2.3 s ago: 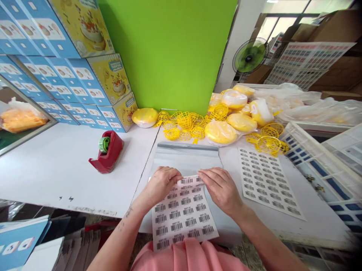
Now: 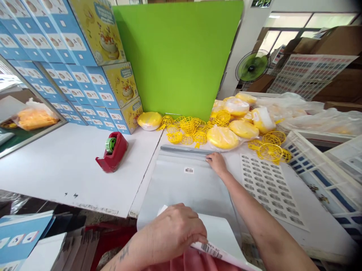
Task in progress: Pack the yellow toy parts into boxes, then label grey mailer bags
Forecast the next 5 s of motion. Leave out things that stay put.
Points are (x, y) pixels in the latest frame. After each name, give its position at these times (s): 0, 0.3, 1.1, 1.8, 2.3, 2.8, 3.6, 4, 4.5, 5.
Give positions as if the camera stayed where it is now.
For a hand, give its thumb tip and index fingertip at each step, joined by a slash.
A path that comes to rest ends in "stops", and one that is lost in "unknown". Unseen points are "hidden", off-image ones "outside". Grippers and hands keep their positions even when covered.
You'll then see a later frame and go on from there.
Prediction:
white barcode label sheet: (212, 239) (213, 241) (213, 245) (223, 259) (197, 228) (191, 225) (192, 230) stops
grey mailer bag: (188, 193) (188, 192) (187, 193) (180, 216) (190, 202) (156, 204) (189, 201) stops
small barcode sticker: hidden hidden hidden hidden hidden (197, 189) (196, 181) (189, 174) stops
left hand: (206, 237)/(204, 246) (207, 239)/(205, 247) (207, 243)/(203, 249) outside (194, 207)/(194, 214) (189, 187)/(189, 195) (185, 202)/(186, 211) stops
right hand: (208, 159)/(206, 159) (207, 160)/(205, 157) (205, 149)/(208, 153) (212, 227)/(212, 233) (216, 194)/(211, 198) (203, 193)/(197, 191) (199, 179)/(199, 180) (191, 172)/(191, 172) (192, 173)/(193, 171) (199, 163)/(195, 160)

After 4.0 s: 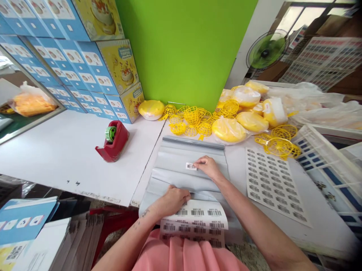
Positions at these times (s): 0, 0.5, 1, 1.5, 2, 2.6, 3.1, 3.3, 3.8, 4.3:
white barcode label sheet: (193, 221) (194, 222) (193, 222) (193, 222) (205, 227) (198, 215) (197, 214) (197, 214) (198, 217) (199, 221)
grey mailer bag: (191, 193) (191, 194) (192, 194) (193, 194) (201, 195) hidden hidden hidden hidden hidden
grey mailer bag: (186, 167) (186, 167) (186, 167) (189, 167) (192, 174) (159, 185) (159, 185) (159, 185) (194, 187) (193, 193)
small barcode sticker: hidden hidden hidden hidden hidden hidden (197, 184) (195, 184) (201, 176) (193, 164)
left hand: (188, 196)/(189, 205) (188, 195)/(189, 205) (189, 196)/(188, 205) (187, 196)/(187, 207) (196, 208)/(201, 214) (191, 184)/(195, 188) (188, 179)/(187, 185) (187, 177)/(186, 185) (190, 188)/(183, 195) (190, 197)/(186, 198)
right hand: (194, 164)/(194, 165) (195, 166)/(196, 163) (202, 155)/(198, 152) (213, 156)/(210, 157) (219, 170)/(217, 171) (211, 190)/(204, 184) (206, 184)/(195, 180) (203, 186)/(193, 180) (206, 177)/(206, 178) (195, 163)/(195, 164)

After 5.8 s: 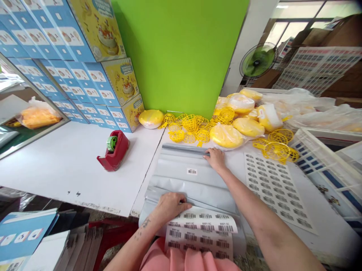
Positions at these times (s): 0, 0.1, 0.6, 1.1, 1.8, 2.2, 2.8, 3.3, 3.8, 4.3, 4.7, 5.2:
white barcode label sheet: (200, 230) (200, 229) (201, 228) (205, 235) (200, 222) (206, 221) (203, 222) (204, 222) (206, 222) (210, 227) stops
grey mailer bag: (189, 172) (189, 172) (189, 172) (192, 175) (163, 197) stops
small barcode sticker: hidden hidden hidden hidden hidden (190, 190) (191, 189) (191, 190) (198, 172) (195, 170) (192, 174) (192, 174)
left hand: (190, 204)/(186, 206) (190, 204)/(186, 206) (190, 205)/(186, 206) (194, 213)/(190, 215) (195, 192)/(191, 197) (187, 185)/(186, 191) (188, 184)/(186, 191) (189, 185)/(187, 191) (191, 196)/(188, 197) (192, 209)/(187, 212) stops
right hand: (205, 155)/(205, 153) (205, 153)/(206, 153) (206, 150)/(206, 152) (211, 164)/(208, 166) (210, 193)/(201, 193) (199, 186)/(192, 181) (194, 188)/(189, 186) (193, 189)/(191, 190) (202, 174)/(202, 176) (198, 168)/(199, 170) (195, 172)/(195, 175) (196, 171)/(196, 174)

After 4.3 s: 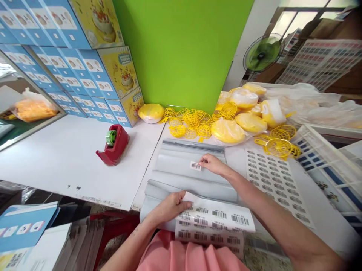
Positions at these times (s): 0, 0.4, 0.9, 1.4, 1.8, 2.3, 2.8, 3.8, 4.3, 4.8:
white barcode label sheet: (211, 221) (211, 220) (211, 220) (211, 219) (211, 220) (212, 219) (212, 219) (225, 233) (202, 205) (198, 203)
grey mailer bag: (187, 168) (187, 168) (187, 168) (187, 168) (187, 168) (189, 168) (189, 168) (165, 185) (148, 196) (148, 196)
left hand: (193, 204)/(188, 207) (193, 202)/(189, 205) (192, 201)/(188, 205) (192, 201)/(186, 205) (193, 200)/(187, 204) (193, 200)/(188, 204) (193, 200)/(190, 203) (201, 204)/(198, 206) (183, 179)/(181, 178) (178, 180)/(178, 176)
right hand: (199, 163)/(200, 166) (195, 167)/(196, 170) (197, 166)/(197, 169) (196, 168)/(196, 164) (199, 158)/(195, 155) (209, 156)/(207, 156) (213, 158)/(211, 160) unknown

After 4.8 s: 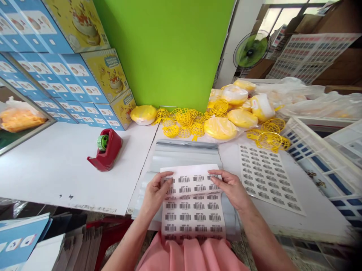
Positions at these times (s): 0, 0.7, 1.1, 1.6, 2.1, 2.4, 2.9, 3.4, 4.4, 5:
white barcode label sheet: (192, 202) (192, 210) (189, 210) (187, 214) (184, 213) (183, 213) stops
grey mailer bag: (186, 154) (186, 154) (186, 154) (186, 154) (186, 154) (186, 154) (186, 154) (186, 154) (184, 164) (185, 164)
small barcode sticker: (213, 177) hidden hidden (202, 186) (200, 188) (198, 191) (197, 171) (188, 169) stops
left hand: (171, 180)/(172, 176) (172, 185)/(172, 181) (169, 185)/(169, 189) (185, 184)/(185, 181) (181, 184)/(183, 190) (178, 188)/(182, 193) (180, 191)/(183, 196) stops
right hand: (211, 178)/(208, 172) (210, 183)/(209, 178) (212, 181)/(213, 183) (198, 185)/(201, 188) (202, 185)/(199, 188) (200, 188)/(197, 188) (200, 170)/(199, 172) (191, 167)/(190, 170) (206, 153)/(203, 151) (206, 152)/(204, 154)

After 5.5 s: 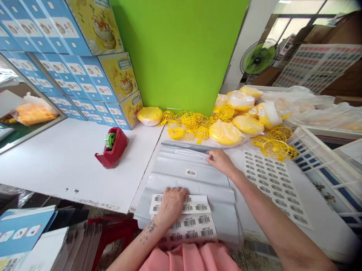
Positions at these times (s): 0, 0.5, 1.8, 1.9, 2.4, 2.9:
white barcode label sheet: (184, 218) (184, 219) (192, 214) (192, 214) (191, 220) (192, 221)
grey mailer bag: (189, 166) (188, 165) (152, 196) stops
small barcode sticker: hidden hidden (196, 190) (195, 190) (197, 172) (191, 170)
left hand: (183, 194)/(185, 199) (184, 194)/(185, 198) (187, 185)/(185, 191) (183, 186)/(185, 192) (182, 196)/(184, 202) (182, 196)/(184, 202)
right hand: (208, 159)/(209, 160) (210, 159)/(212, 159) (203, 187)/(197, 185) (200, 187)/(196, 188) (200, 170)/(200, 172) (193, 171)/(192, 167)

